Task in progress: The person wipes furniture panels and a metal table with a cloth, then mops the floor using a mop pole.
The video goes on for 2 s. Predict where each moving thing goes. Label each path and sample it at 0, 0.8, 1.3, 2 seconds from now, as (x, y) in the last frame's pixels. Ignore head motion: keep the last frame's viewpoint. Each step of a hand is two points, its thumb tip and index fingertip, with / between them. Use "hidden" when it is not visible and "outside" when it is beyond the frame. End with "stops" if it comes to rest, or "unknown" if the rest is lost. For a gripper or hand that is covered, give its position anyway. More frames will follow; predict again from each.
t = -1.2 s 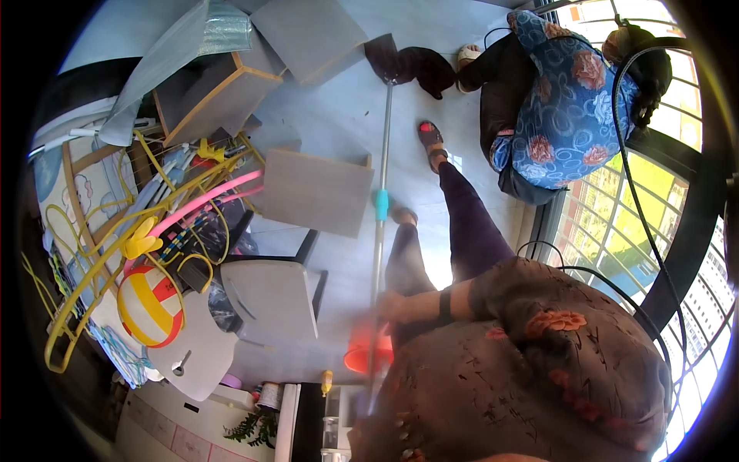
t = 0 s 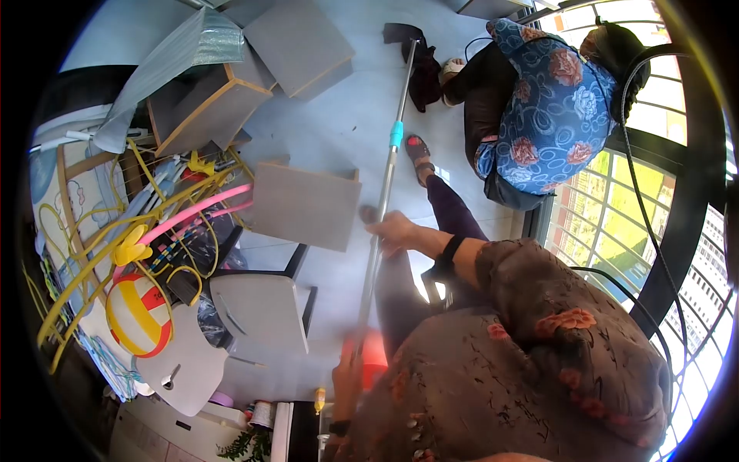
metal mop pole with teal collar: (396, 139) (391, 192) (391, 183) (367, 212)
left hand: (357, 361)/(357, 359) (337, 405)/(334, 401) (339, 419)/(335, 421) (355, 261)/(340, 243)
right hand: (367, 232)/(377, 239) (354, 288)/(363, 296) (373, 247)/(368, 249) (369, 289)/(364, 289)

